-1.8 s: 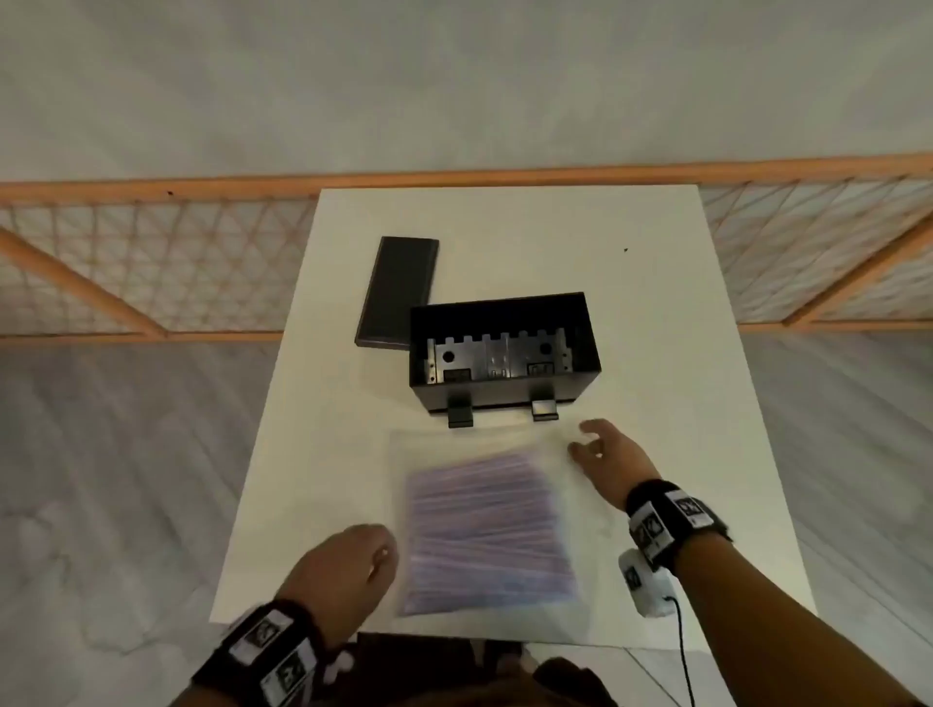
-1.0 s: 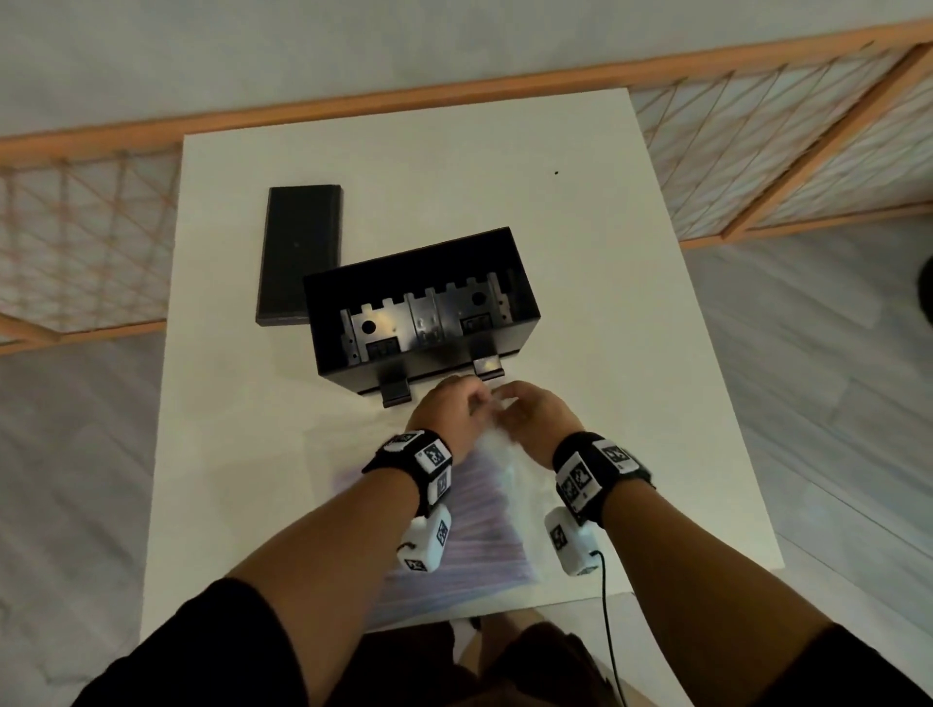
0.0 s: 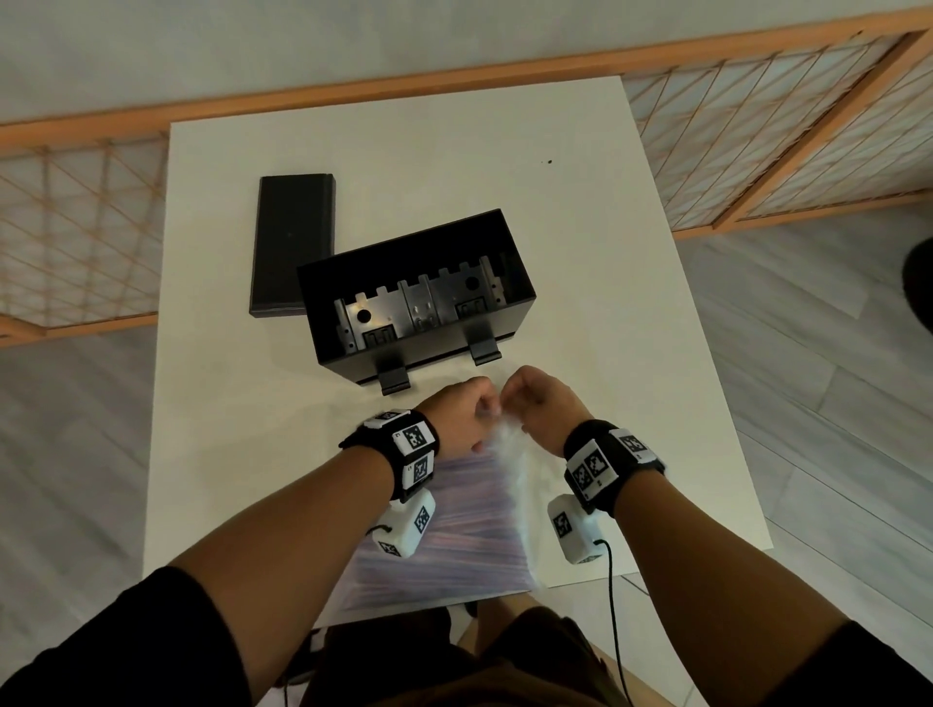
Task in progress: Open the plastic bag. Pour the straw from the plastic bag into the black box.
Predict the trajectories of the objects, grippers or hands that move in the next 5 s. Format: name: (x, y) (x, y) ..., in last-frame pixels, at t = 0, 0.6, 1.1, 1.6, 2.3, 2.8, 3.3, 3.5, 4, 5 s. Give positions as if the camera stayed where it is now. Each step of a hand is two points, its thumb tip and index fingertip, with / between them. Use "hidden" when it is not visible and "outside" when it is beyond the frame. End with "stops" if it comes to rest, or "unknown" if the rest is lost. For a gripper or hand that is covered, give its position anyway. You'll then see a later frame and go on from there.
clear plastic bag: (459, 518) (470, 516) (469, 502) (472, 508) (471, 527) (456, 523) (474, 529) (464, 518) (428, 455) (393, 460)
bunch of striped straws: (455, 532) (465, 534) (464, 520) (466, 527) (465, 554) (451, 546) (464, 557) (458, 549) (401, 519) (352, 543)
left hand: (494, 418)/(496, 415) (501, 397)/(499, 405) (521, 411)/(505, 399) (522, 416)/(515, 418) (463, 478)/(447, 475) (426, 445)/(407, 445) (504, 440)/(498, 438) (476, 434)/(461, 442) (359, 424)/(353, 431) (291, 445)/(286, 444)
right hand: (511, 402)/(507, 403) (516, 395)/(515, 401) (521, 394)/(518, 399) (528, 396)/(523, 401) (551, 405)/(545, 411) (502, 413)/(510, 425) (524, 414)/(506, 410) (538, 414)/(523, 413) (570, 404)/(553, 401) (521, 425)/(516, 443)

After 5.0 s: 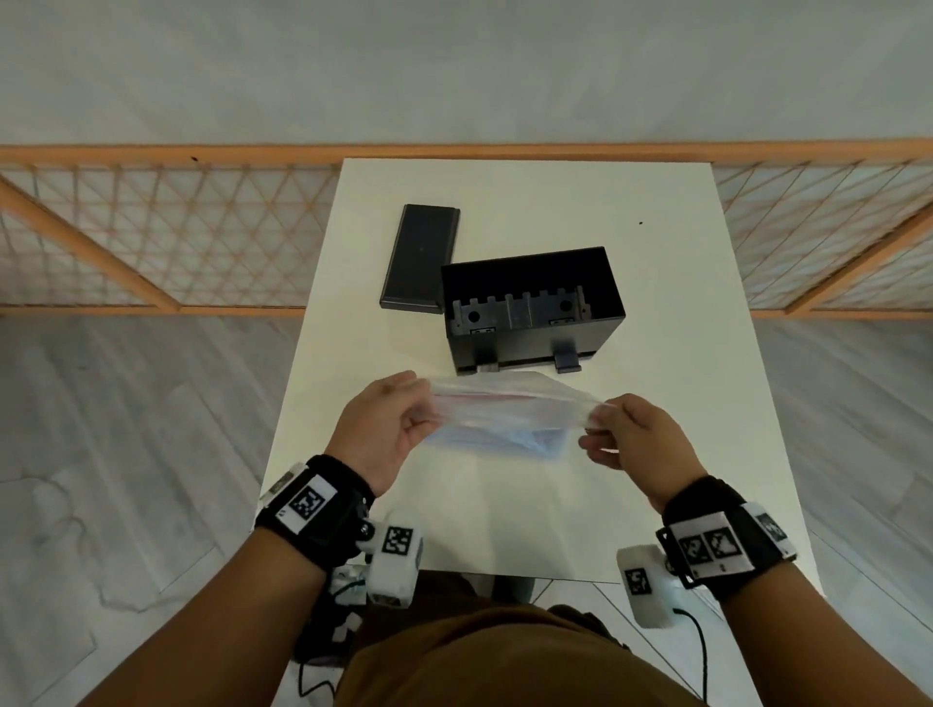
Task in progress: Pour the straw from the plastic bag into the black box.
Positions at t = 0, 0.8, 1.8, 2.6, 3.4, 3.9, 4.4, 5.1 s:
clear plastic bag: (503, 411) (498, 404) (500, 418) (521, 424) (533, 421) (522, 372) (505, 292) (494, 266)
bunch of striped straws: (499, 429) (498, 409) (505, 420) (521, 423) (517, 410) (526, 391) (509, 297) (494, 258)
left hand: (427, 386)/(423, 385) (416, 368)/(412, 385) (455, 384)/(441, 409) (501, 456)/(513, 401) (489, 444)/(479, 417) (508, 398)/(513, 381) (480, 227)/(510, 260) (436, 221)/(422, 230)
right hand: (603, 411)/(595, 426) (585, 387)/(568, 390) (568, 401)/(578, 432) (556, 403)/(551, 422) (599, 401)/(591, 401) (583, 390)/(601, 311) (557, 317)/(545, 278) (535, 291)/(557, 265)

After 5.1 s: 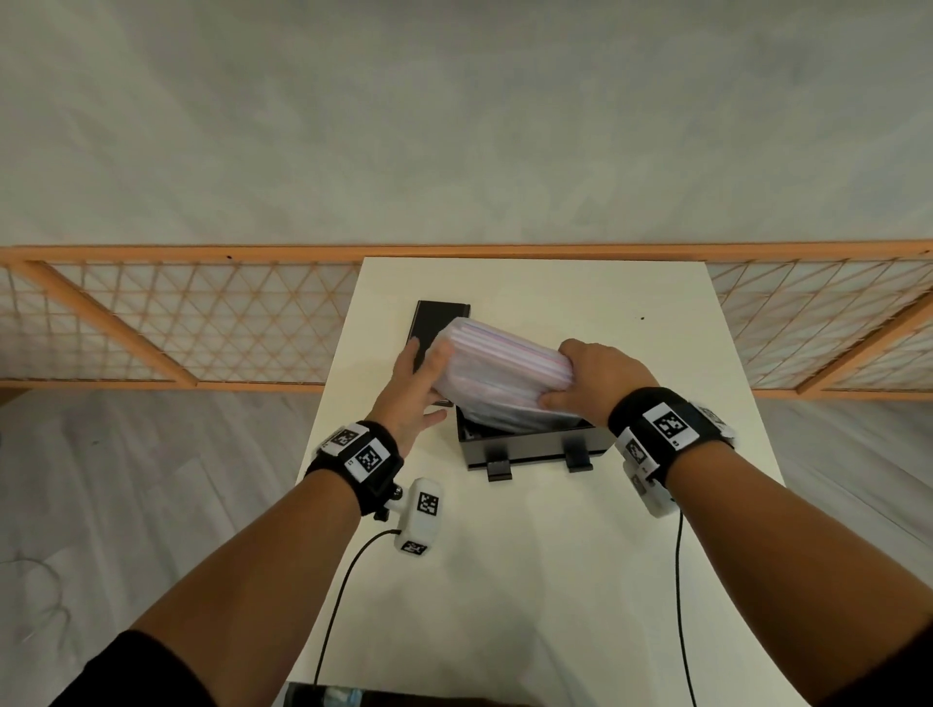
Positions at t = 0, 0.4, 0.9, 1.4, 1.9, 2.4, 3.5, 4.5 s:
clear plastic bag: (503, 375) (509, 380) (518, 375) (518, 372) (507, 382) (515, 371) (532, 375) (528, 379)
bunch of striped straws: (503, 367) (513, 380) (521, 377) (523, 381) (510, 390) (515, 386) (525, 399) (517, 408)
left hand: (449, 341)/(435, 339) (477, 388)/(453, 379) (455, 371)/(459, 372) (457, 352)/(453, 356) (445, 366)/(459, 368) (449, 340)/(458, 347) (510, 329)/(507, 349) (533, 360)/(523, 340)
right hand: (543, 398)/(563, 372) (556, 392)/(565, 380) (569, 386)/(571, 375) (583, 374)/(580, 363) (564, 370)/(560, 373) (587, 358)/(588, 364) (567, 363)/(579, 372) (553, 372)/(549, 377)

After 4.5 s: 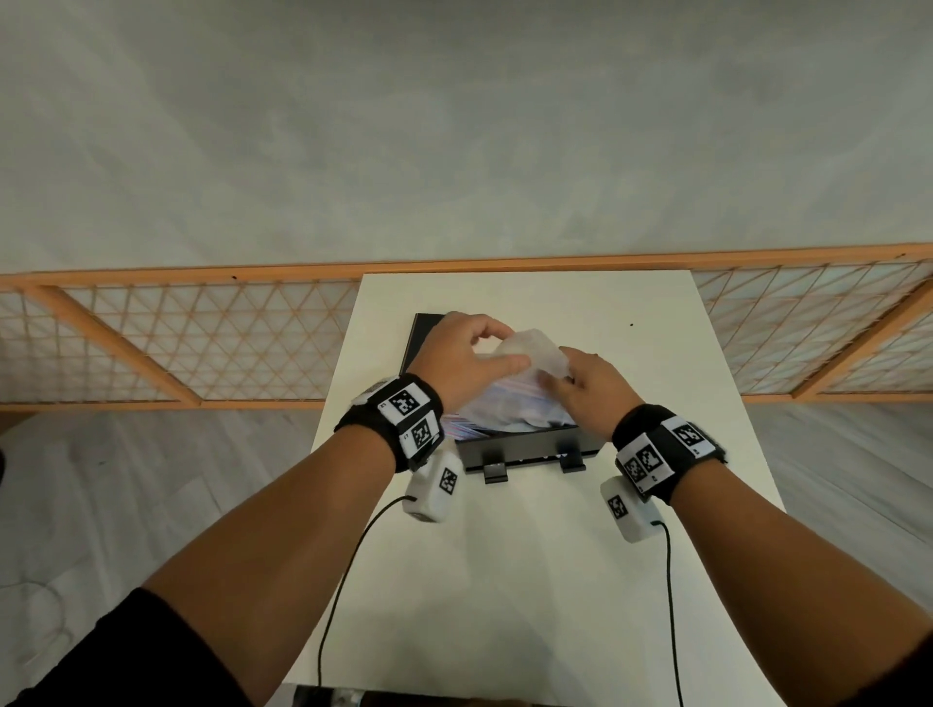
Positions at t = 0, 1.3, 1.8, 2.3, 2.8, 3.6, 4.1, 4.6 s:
clear plastic bag: (518, 379) (512, 363) (508, 362) (516, 383) (509, 369) (538, 348) (530, 344) (537, 362)
left hand: (522, 361)/(512, 342) (447, 351)/(460, 349) (439, 359)/(448, 361) (466, 379)/(468, 361) (451, 373)/(456, 351) (496, 316)/(496, 313) (476, 339)/(474, 342) (503, 378)/(491, 351)
right hand: (541, 373)/(537, 378) (588, 378)/(582, 371) (588, 390)/(588, 389) (591, 383)/(581, 384) (569, 362)/(566, 364) (597, 365)/(604, 381) (599, 350)/(620, 367) (618, 351)/(615, 365)

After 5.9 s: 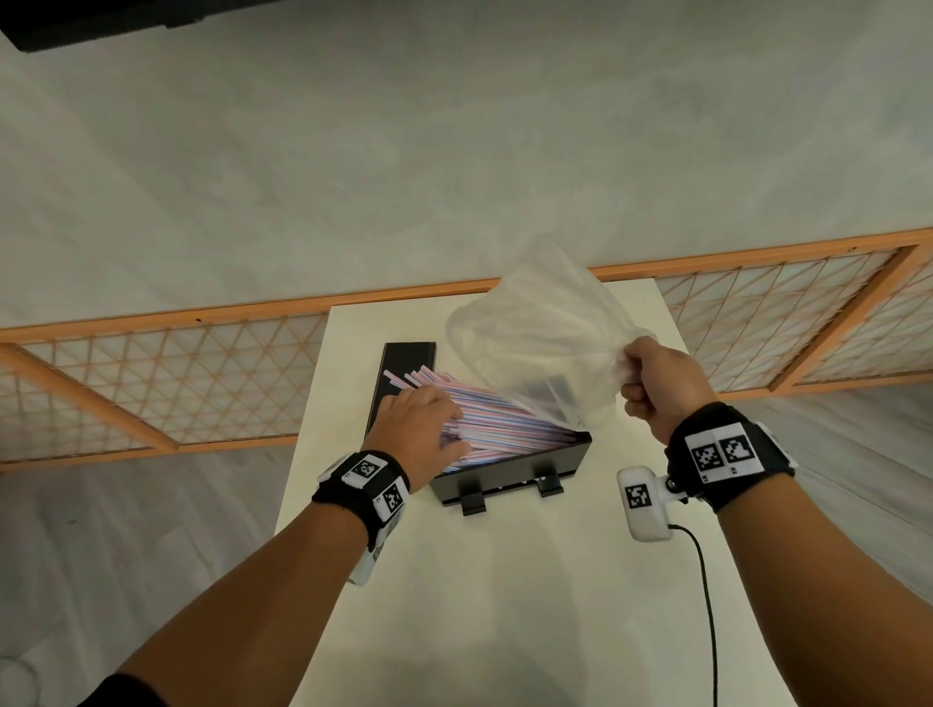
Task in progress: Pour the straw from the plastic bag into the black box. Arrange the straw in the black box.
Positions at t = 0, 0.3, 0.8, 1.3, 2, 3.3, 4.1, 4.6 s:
clear plastic bag: (542, 335) (537, 340) (547, 319) (467, 406) (345, 538) (317, 515) stops
bunch of striped straws: (485, 423) (494, 427) (478, 412) (473, 421) (461, 439) (461, 439) (461, 439) (475, 457)
open black box: (510, 461) (510, 461) (510, 461) (510, 461) (510, 461) (511, 441) (521, 485) (518, 486)
left hand: (469, 440)/(462, 413) (481, 425)/(474, 398) (502, 429)/(518, 415) (472, 459)/(454, 417) (330, 515)/(335, 522) (484, 494)/(486, 473) (418, 486)/(373, 474) (436, 481)/(424, 477)
right hand: (632, 354)/(634, 362) (629, 353)/(636, 365) (639, 344)/(643, 353) (547, 437)/(550, 449) (534, 563)/(532, 575) (530, 478)/(512, 459) (513, 538)/(519, 514) (523, 514)/(503, 502)

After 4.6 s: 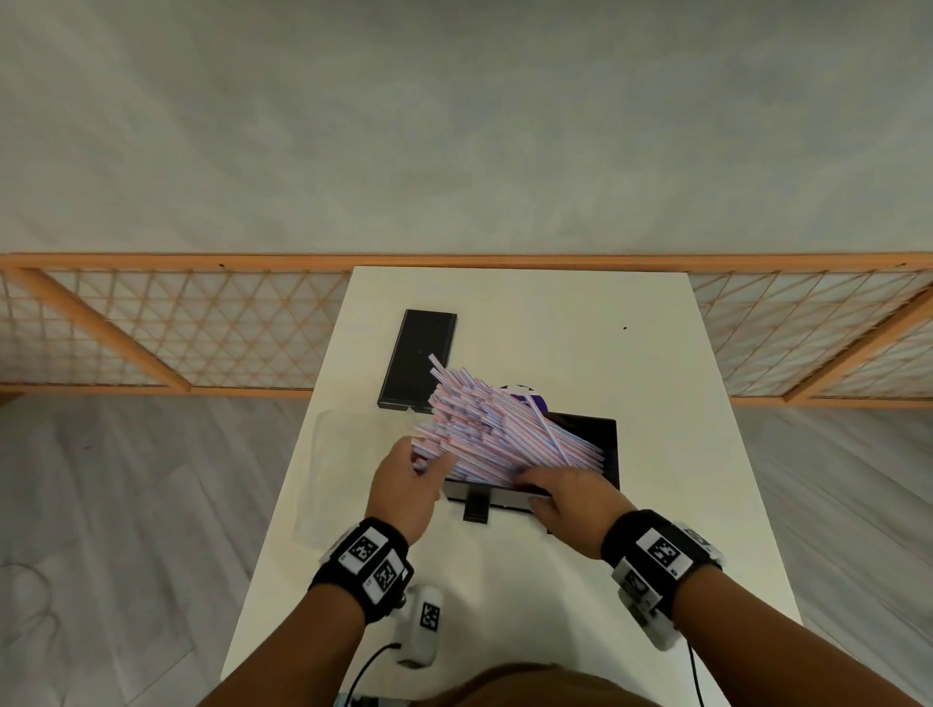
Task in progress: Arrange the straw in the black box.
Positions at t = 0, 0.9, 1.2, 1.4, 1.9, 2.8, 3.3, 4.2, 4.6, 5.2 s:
left hand: (450, 452)/(438, 447) (457, 448)/(453, 458) (443, 434)/(440, 445) (443, 439)/(442, 447) (466, 461)/(450, 447) (439, 463)/(415, 446) (431, 459)/(428, 448) (479, 482)/(478, 482) (468, 548)/(468, 531) (471, 527)/(484, 517)
right hand: (533, 495)/(514, 481) (492, 496)/(481, 461) (492, 481)/(489, 474) (493, 479)/(496, 482) (505, 472)/(502, 469) (502, 485)/(502, 480) (477, 494)/(479, 492) (501, 507)/(515, 494) (506, 517)/(521, 504) (512, 503)/(509, 484)

